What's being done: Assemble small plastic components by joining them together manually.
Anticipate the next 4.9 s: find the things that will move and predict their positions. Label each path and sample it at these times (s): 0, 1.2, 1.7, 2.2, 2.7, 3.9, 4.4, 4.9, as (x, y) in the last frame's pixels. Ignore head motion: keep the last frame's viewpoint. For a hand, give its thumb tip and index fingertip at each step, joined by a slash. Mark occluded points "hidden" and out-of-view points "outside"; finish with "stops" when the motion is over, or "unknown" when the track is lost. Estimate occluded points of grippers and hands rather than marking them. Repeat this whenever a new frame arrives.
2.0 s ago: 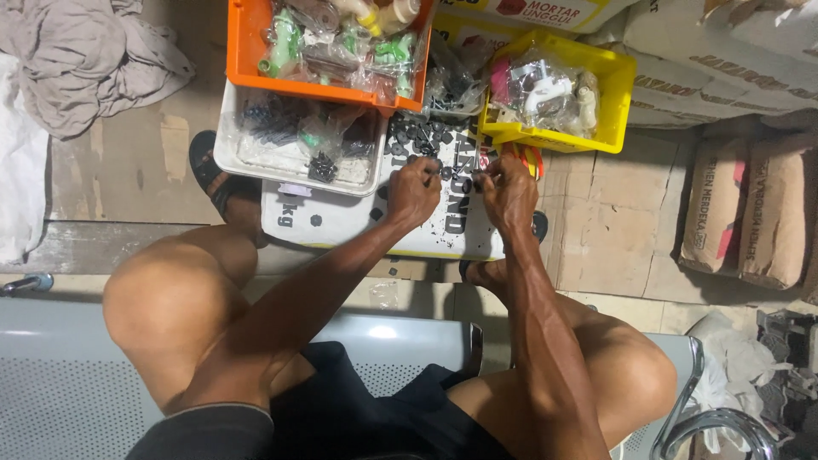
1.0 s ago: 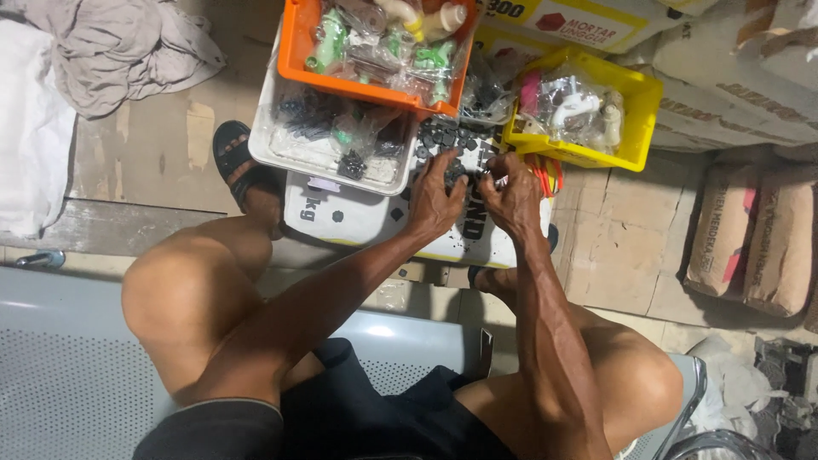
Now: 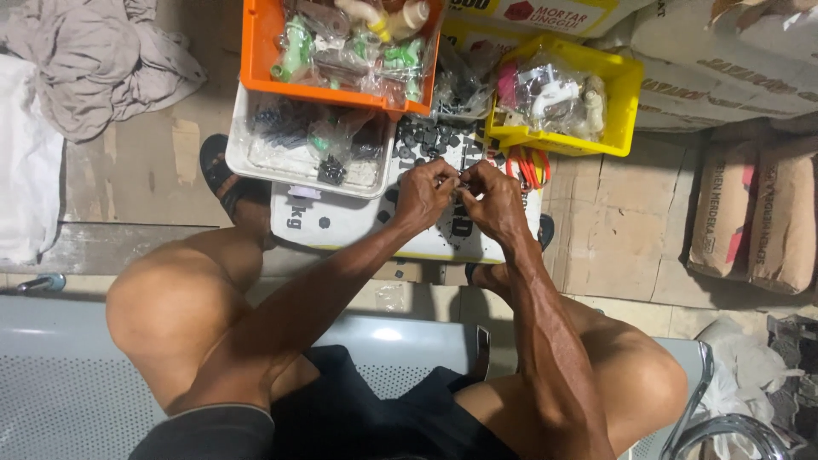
small metal nail: hidden hidden hidden hidden hidden (488, 162) (472, 165) (468, 166)
left hand: (456, 177)/(456, 177) (429, 186)/(426, 189) (432, 194)/(429, 197) (462, 168)/(471, 170) (466, 165)/(470, 142) (445, 187)/(445, 184) (458, 152)/(461, 151) (458, 158)/(460, 156)
right hand: (459, 192)/(462, 185) (475, 175)/(472, 171) (447, 167)/(447, 160) (484, 170)/(481, 156) (483, 169)/(490, 163) (491, 166)/(494, 156) (479, 173)/(477, 161) (475, 176)/(471, 166)

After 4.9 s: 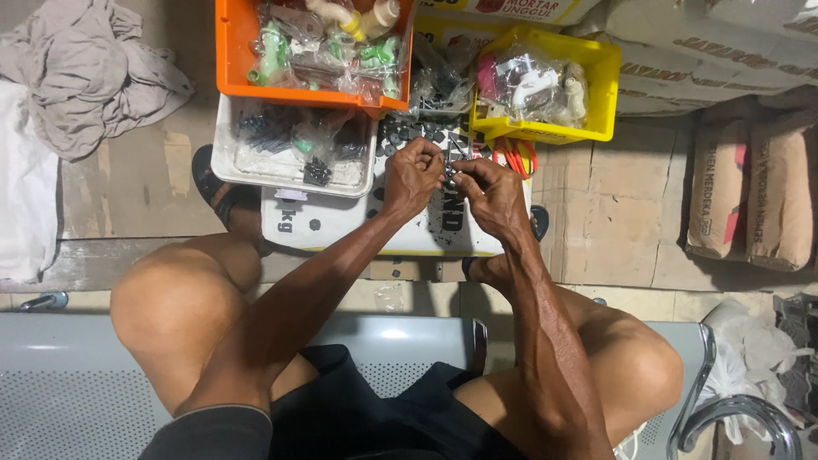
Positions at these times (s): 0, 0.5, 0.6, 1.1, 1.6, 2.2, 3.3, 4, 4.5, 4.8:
small metal nail: hidden hidden hidden hidden hidden (458, 182) (444, 178) (443, 167) hidden hidden
small black washer: hidden hidden hidden hidden hidden (421, 183) (436, 167) (437, 170) hidden hidden
left hand: (440, 159)/(443, 156) (446, 164)/(454, 163) (448, 160)/(455, 159) (414, 197)/(415, 195) (419, 198)/(417, 198) (419, 189)/(417, 193) (432, 165)/(439, 163) (414, 168)/(429, 172) (421, 200)/(420, 195) (424, 194)/(425, 192)
right hand: (456, 175)/(452, 166) (457, 172)/(463, 155) (454, 168)/(464, 141) (456, 169)/(465, 166) (454, 186)/(455, 182) (463, 179)/(460, 173) (450, 179)/(444, 173) (443, 164)/(447, 161) (451, 182)/(451, 179) (448, 181)/(445, 167)

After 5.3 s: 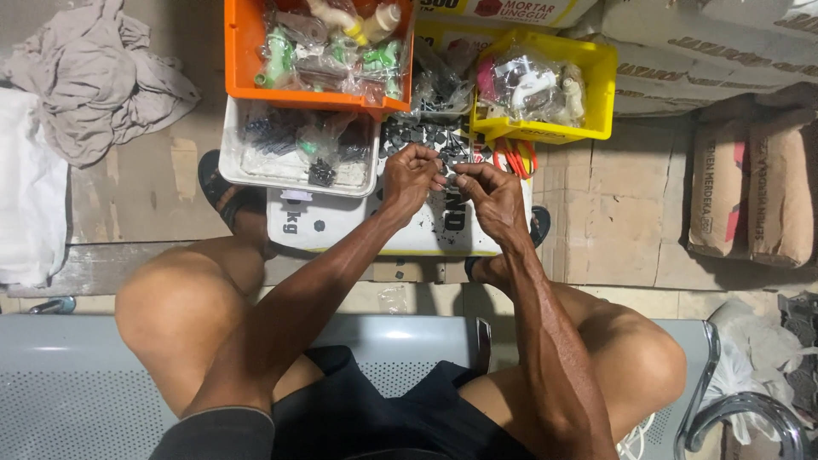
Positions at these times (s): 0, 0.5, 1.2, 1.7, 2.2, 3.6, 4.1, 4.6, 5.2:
small metal nail: (451, 174) (453, 167) (484, 188) hidden hidden hidden hidden hidden hidden
left hand: (438, 163)/(437, 157) (444, 169)/(455, 165) (439, 192)/(447, 187) (440, 196)/(440, 195) (435, 168)/(438, 163) (417, 193)/(422, 189) (428, 188)/(431, 182) (432, 170)/(436, 170) (432, 167)/(433, 162)
right hand: (457, 178)/(454, 167) (453, 167)/(455, 159) (490, 190)/(483, 179) (467, 189)/(465, 185) (457, 183)/(454, 173) (473, 175)/(472, 165) (462, 175)/(466, 174) (462, 183)/(460, 164) (456, 182)/(446, 173)

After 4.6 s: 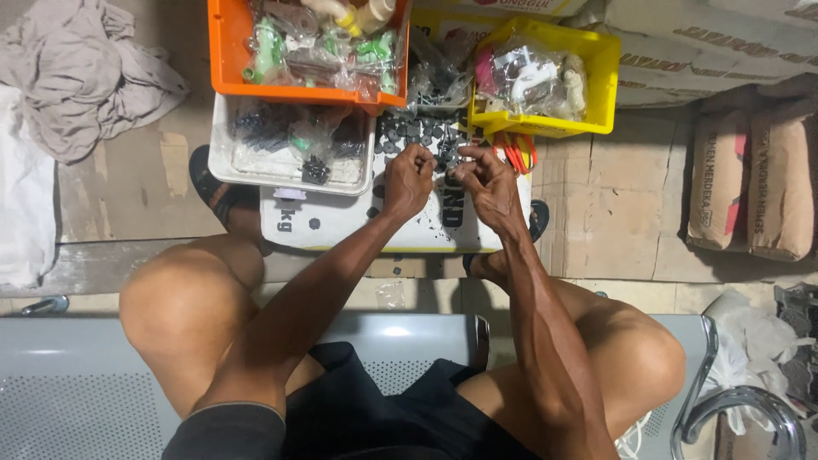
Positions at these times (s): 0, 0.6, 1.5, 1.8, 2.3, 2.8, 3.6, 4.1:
small metal nail: (456, 164) (442, 170) (443, 156) (479, 146) hidden hidden hidden hidden
small black washer: (422, 161) (435, 161) (438, 157) hidden hidden hidden hidden hidden
small metal nail: hidden hidden hidden hidden hidden (467, 175) (452, 172) (447, 174)
left hand: (428, 159)/(431, 159) (428, 156)/(429, 151) (425, 160)/(437, 153) (428, 179)/(431, 174) (429, 183)/(433, 175) (436, 178)/(436, 179) (434, 166)/(437, 157) (434, 168)/(437, 167)
right hand: (458, 172)/(456, 152) (453, 171)/(442, 162) (445, 159)/(447, 153) (477, 149)/(478, 139) (480, 186)/(480, 172) (473, 176)/(472, 175) (460, 177)/(453, 168) (455, 177)/(450, 172)

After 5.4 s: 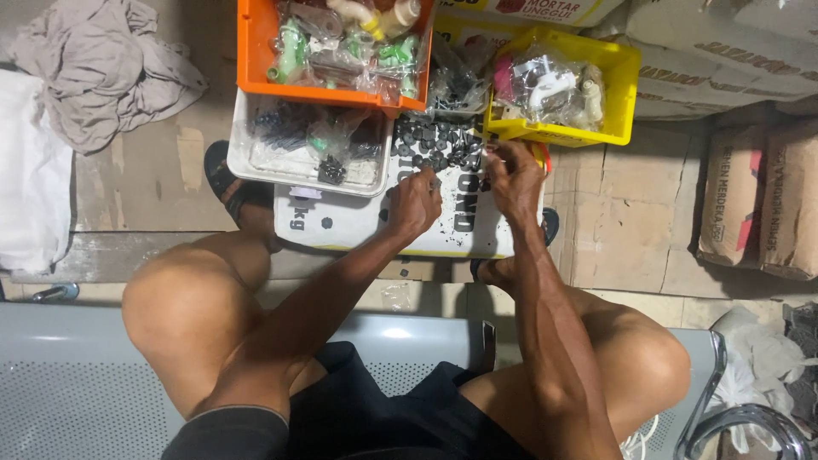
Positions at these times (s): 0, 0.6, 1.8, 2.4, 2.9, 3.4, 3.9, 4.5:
small metal nail: hidden hidden (460, 172) (460, 169) (477, 161) hidden hidden hidden
left hand: (433, 190)/(433, 185) (429, 189)/(431, 186) (449, 164)/(448, 162) (450, 171)/(454, 171) (435, 180)/(438, 182) (425, 201)/(427, 186) (432, 198)/(433, 188) (434, 196)/(436, 191)
right hand: (487, 157)/(488, 146) (491, 184)/(486, 184) (467, 178)/(462, 168) (459, 173)/(461, 162) (476, 161)/(478, 153) (503, 191)/(498, 185) (475, 189)/(478, 186) (468, 191)/(469, 186)

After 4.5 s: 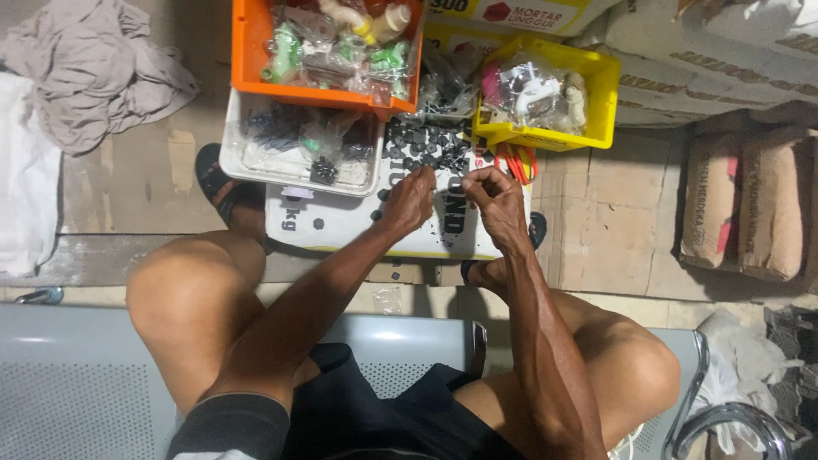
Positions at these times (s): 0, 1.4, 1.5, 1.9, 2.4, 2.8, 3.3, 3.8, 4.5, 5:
small metal nail: (464, 183) (453, 161) (462, 157) (483, 186) hidden hidden hidden hidden hidden hidden
small black washer: (431, 180) (444, 165) hidden hidden hidden hidden hidden hidden hidden hidden
small metal nail: hidden hidden hidden hidden (488, 175) (491, 170) (503, 162) (488, 167) (468, 173) (476, 173)
small black washer: hidden hidden hidden hidden hidden hidden (468, 180) (477, 170) (459, 163) (470, 174)
left hand: (429, 192)/(431, 187) (436, 176)/(441, 170) (428, 184)/(430, 181) (416, 202)/(416, 196) (459, 197)/(470, 187) (456, 197)/(456, 194) (482, 180)/(482, 183) (479, 177)/(477, 164) (456, 160)/(456, 152) (466, 175)/(477, 169)
right hand: (463, 184)/(464, 180) (454, 161)/(459, 156) (457, 158)/(462, 154) (488, 194)/(487, 180) (491, 179)/(484, 171) (494, 169)/(485, 172) (511, 162)/(517, 167) (495, 167)/(506, 162) (482, 190)/(477, 173) (474, 177)/(475, 172)

